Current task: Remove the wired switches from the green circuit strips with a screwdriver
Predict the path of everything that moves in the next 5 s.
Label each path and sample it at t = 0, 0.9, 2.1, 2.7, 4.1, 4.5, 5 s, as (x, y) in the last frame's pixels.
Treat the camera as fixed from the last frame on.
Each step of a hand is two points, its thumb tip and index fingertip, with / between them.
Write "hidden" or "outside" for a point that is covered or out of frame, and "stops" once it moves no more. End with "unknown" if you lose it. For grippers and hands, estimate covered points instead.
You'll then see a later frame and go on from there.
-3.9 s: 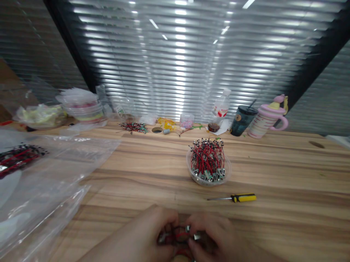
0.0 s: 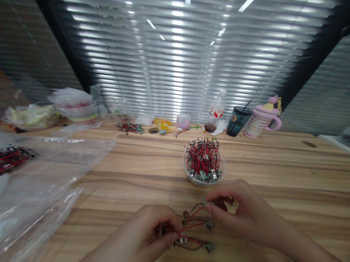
small switch with red and black wires: (199, 208) (187, 211) (198, 201) (192, 206) (182, 207) (182, 200) (182, 196)
small switch with red and black wires: (198, 223) hidden (194, 248) (197, 238) (192, 235) (185, 225) (174, 225)
right hand: (209, 206)/(205, 210) (194, 203)/(194, 213) (201, 193)/(191, 202) (200, 193)/(192, 203) (187, 218)/(186, 207) (192, 215)/(192, 211) (192, 216)/(198, 214)

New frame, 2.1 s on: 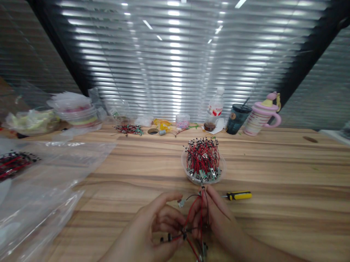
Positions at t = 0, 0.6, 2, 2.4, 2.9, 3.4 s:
small switch with red and black wires: (198, 200) (192, 205) (182, 207) (182, 199) (182, 196) (218, 164)
small switch with red and black wires: (195, 247) (197, 237) (192, 234) (184, 224) (174, 225) (175, 227)
left hand: (181, 237)/(182, 200) (179, 234)/(180, 203) (159, 198)/(172, 190) (172, 202)/(158, 170) (176, 200)/(168, 185) (168, 199)/(170, 195)
right hand: (200, 192)/(191, 201) (199, 192)/(193, 202) (187, 218)/(186, 207) (191, 215)/(192, 210) (192, 216)/(198, 213) (225, 166)/(219, 155)

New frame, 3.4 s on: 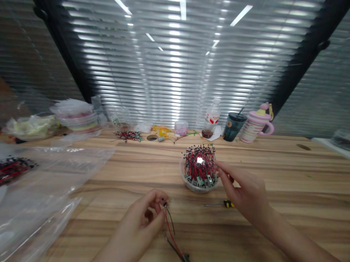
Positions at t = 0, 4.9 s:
right hand: (222, 173)/(216, 162) (216, 188)/(213, 172)

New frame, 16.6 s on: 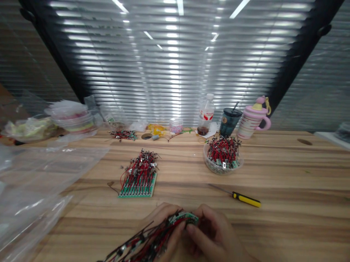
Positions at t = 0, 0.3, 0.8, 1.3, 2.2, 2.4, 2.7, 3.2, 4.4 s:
green circuit strip with wired switches: (178, 218) (176, 238) (185, 242) (189, 249) (184, 228) (175, 214) (174, 209) (180, 214) (174, 221)
narrow green circuit strip with wired switches: (194, 218) (193, 229) (203, 230) (203, 234) (205, 230) (205, 232) (209, 230) (217, 234) (220, 217)
left hand: (181, 220)/(187, 223) (178, 230)/(188, 221) (176, 208)/(184, 218) outside/(186, 233) (184, 248)/(190, 226) (176, 229)/(178, 203) (167, 222)/(175, 198) (172, 221)/(184, 206) (164, 232)/(179, 215)
right hand: (188, 228)/(188, 233) (199, 235)/(187, 226) (208, 256)/(195, 218) (206, 234)/(192, 222) (207, 231)/(197, 221) (204, 229)/(195, 220) (206, 226)/(198, 217) (215, 229)/(204, 222) (218, 221)/(203, 205)

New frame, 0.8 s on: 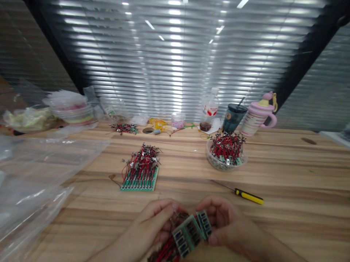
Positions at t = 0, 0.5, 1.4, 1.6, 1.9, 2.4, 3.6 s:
green circuit strip with wired switches: (187, 236) (192, 244) (186, 222) (178, 209) (177, 203) (183, 208) (176, 215)
narrow green circuit strip with wired switches: (205, 224) (204, 228) (207, 225) (207, 226) (211, 225) (219, 229) (222, 213)
left hand: (178, 203)/(185, 212) outside/(188, 227) (186, 242)/(192, 220) (179, 224)/(180, 197) (169, 216)/(178, 193) (175, 216)/(187, 201) (166, 226)/(180, 209)
right hand: (210, 250)/(196, 212) (208, 229)/(193, 216) (210, 226)/(198, 215) (207, 224)/(196, 214) (209, 221)/(200, 212) (218, 224)/(205, 217) (222, 216)/(204, 200)

